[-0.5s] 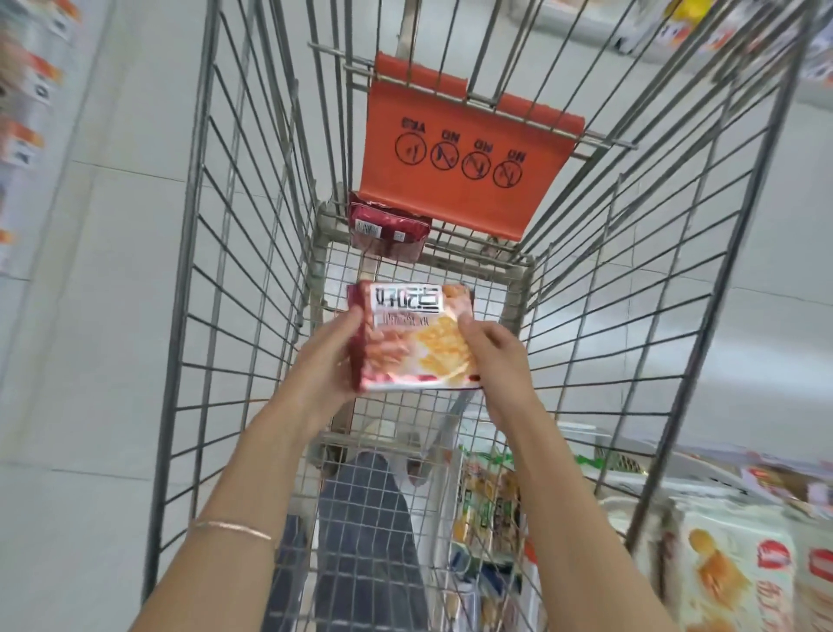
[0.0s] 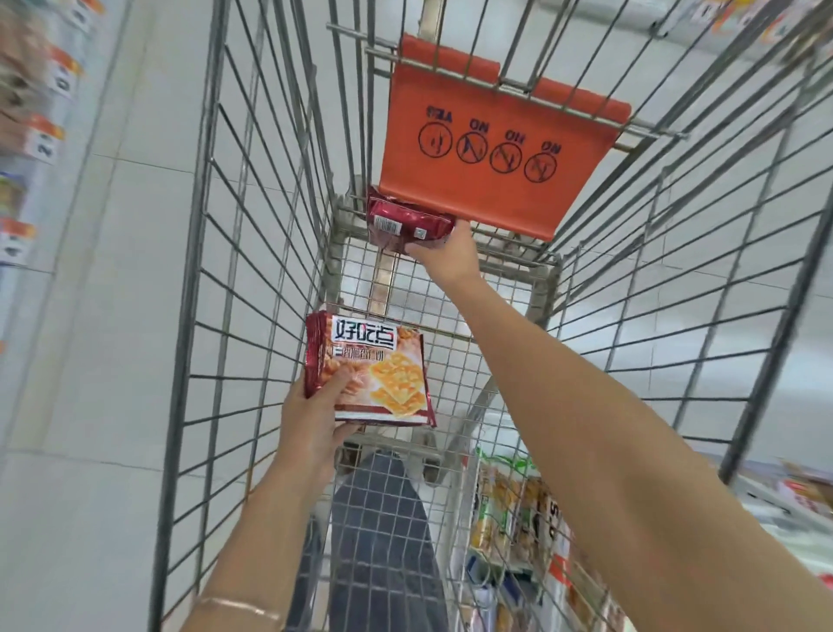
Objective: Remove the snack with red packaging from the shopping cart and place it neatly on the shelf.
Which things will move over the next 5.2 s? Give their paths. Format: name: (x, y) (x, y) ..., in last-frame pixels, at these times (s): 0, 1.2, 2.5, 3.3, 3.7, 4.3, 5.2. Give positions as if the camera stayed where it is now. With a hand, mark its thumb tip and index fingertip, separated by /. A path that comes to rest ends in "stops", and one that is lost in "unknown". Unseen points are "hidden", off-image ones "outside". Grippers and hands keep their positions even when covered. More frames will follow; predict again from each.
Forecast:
red cracker packet: (371, 369) (333, 405) hidden hidden hidden hidden hidden
left hand: (348, 374)/(346, 364) outside/(325, 326) unknown

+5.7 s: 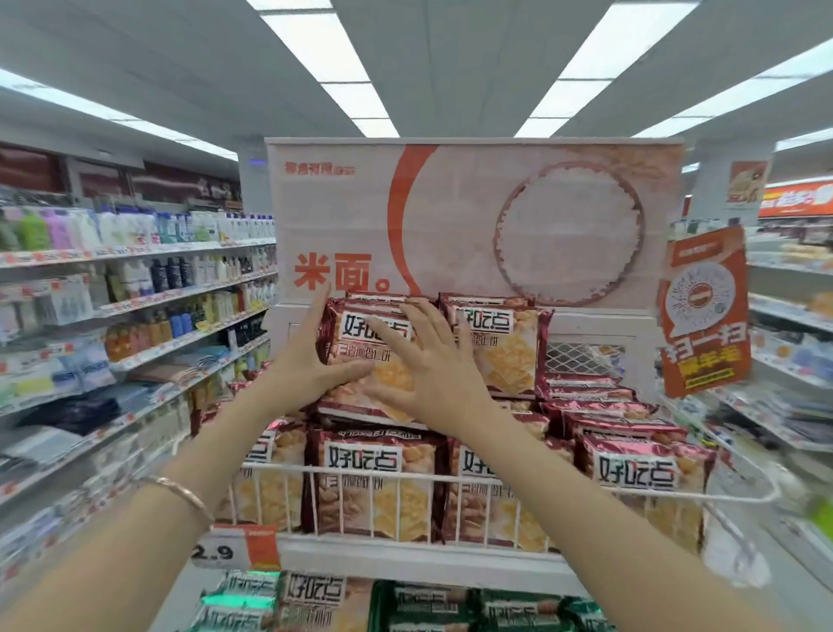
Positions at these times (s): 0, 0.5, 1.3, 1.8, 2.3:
left hand: (378, 366)/(334, 283) (400, 407)/(399, 309) (292, 442)/(272, 381) (304, 468)/(301, 383) (343, 508)/(350, 422)
right hand: (364, 385)/(371, 319) (473, 375)/(473, 305) (441, 473)/(460, 398) (443, 521)/(447, 438) (399, 515)/(391, 440)

